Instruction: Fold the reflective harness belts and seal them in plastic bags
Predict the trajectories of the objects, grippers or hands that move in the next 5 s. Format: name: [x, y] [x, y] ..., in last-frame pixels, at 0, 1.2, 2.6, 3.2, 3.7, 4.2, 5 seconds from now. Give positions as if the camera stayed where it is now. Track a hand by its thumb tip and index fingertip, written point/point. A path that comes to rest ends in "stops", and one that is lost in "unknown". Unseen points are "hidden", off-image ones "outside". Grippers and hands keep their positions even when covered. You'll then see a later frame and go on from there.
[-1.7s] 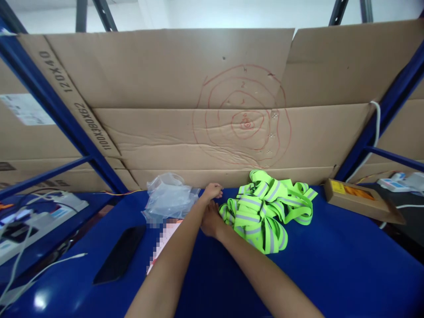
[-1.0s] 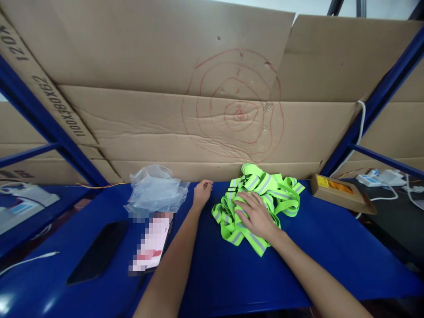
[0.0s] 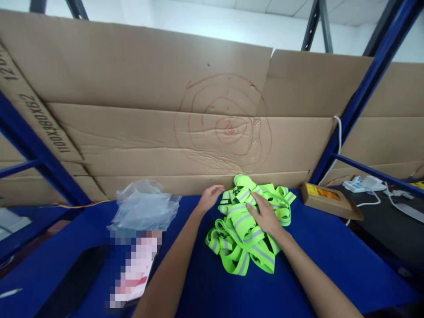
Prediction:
neon green reflective harness belt: [240, 240] [239, 237] [237, 237] [234, 239] [222, 242] [208, 246] [200, 254]
bunch of neon green reflective belts: [265, 199] hidden [248, 195] [251, 199] [249, 203] [255, 202] [263, 199]
left hand: [224, 188]/[224, 189] [213, 234]/[216, 213] [208, 234]/[213, 211] [207, 234]/[214, 212] unknown

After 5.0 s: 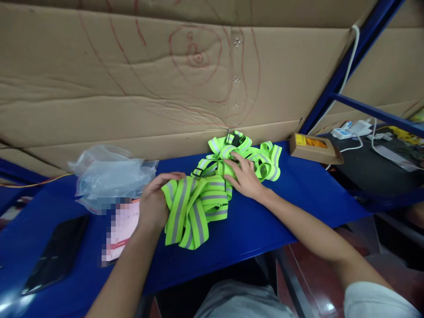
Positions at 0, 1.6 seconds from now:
neon green reflective harness belt: [185, 212] [186, 192]
right hand: [225, 175]/[225, 160] [229, 180]/[223, 173]

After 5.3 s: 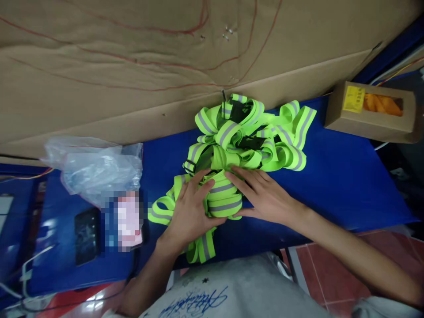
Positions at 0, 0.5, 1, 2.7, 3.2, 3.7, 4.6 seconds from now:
neon green reflective harness belt: [223, 193] [223, 154] [204, 134] [231, 163] [231, 109] [202, 138] [210, 174]
neon green reflective harness belt: [185, 216] [199, 224] stops
right hand: [234, 217]/[226, 176] [236, 190]/[213, 119] [227, 148]/[201, 99] unknown

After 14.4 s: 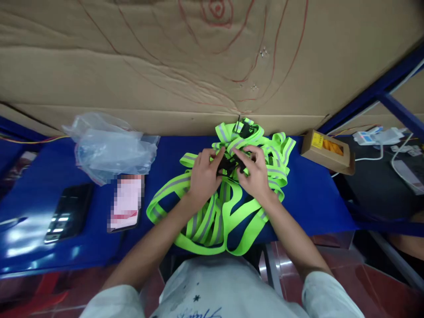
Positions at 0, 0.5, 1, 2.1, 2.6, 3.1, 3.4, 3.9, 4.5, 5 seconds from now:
neon green reflective harness belt: [222, 201] [221, 199] [221, 200] [234, 188] [225, 168] [223, 165] [220, 167] [224, 176] [220, 169] [220, 176]
left hand: [214, 170]/[224, 149] [211, 175]/[216, 150] [223, 173]/[215, 146] [217, 146]/[218, 127] [228, 145]/[224, 102] [231, 132]/[236, 120] [231, 138]/[233, 124] [240, 155]/[242, 137] [236, 158]/[238, 142] [237, 159]/[236, 145]
right hand: [243, 165]/[232, 147] [244, 172]/[232, 154] [243, 171]/[234, 146] [230, 162]/[224, 138] [240, 118]/[235, 119] [236, 107]/[221, 113] [225, 114]/[211, 121] [227, 136]/[225, 129] [231, 116]/[231, 125] [215, 146]/[215, 127]

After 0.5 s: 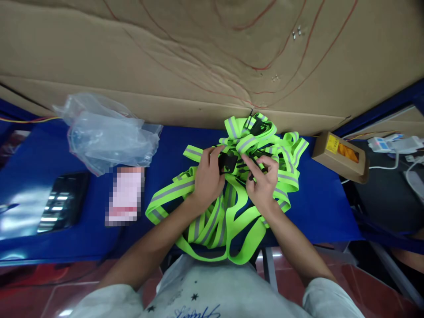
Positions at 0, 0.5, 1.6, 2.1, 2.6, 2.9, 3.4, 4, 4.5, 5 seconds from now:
neon green reflective harness belt: [227, 201] [227, 203] [244, 193] [240, 175] [236, 170] [234, 173] [236, 182] [232, 174] [230, 181] [239, 178]
left hand: [217, 174]/[224, 148] [230, 174]/[225, 144] [228, 145]/[231, 123] [248, 150]/[245, 96] [253, 134]/[257, 119] [252, 142]/[253, 123] [257, 160]/[258, 138] [252, 163]/[253, 143] [252, 163]/[250, 146] [264, 179]/[267, 178]
right hand: [253, 174]/[243, 155] [252, 173]/[247, 147] [243, 165]/[236, 137] [267, 118]/[254, 117] [260, 103]/[238, 107] [248, 111]/[226, 117] [246, 138]/[242, 128] [253, 114]/[249, 123] [229, 147]/[228, 124] [260, 128]/[267, 150]

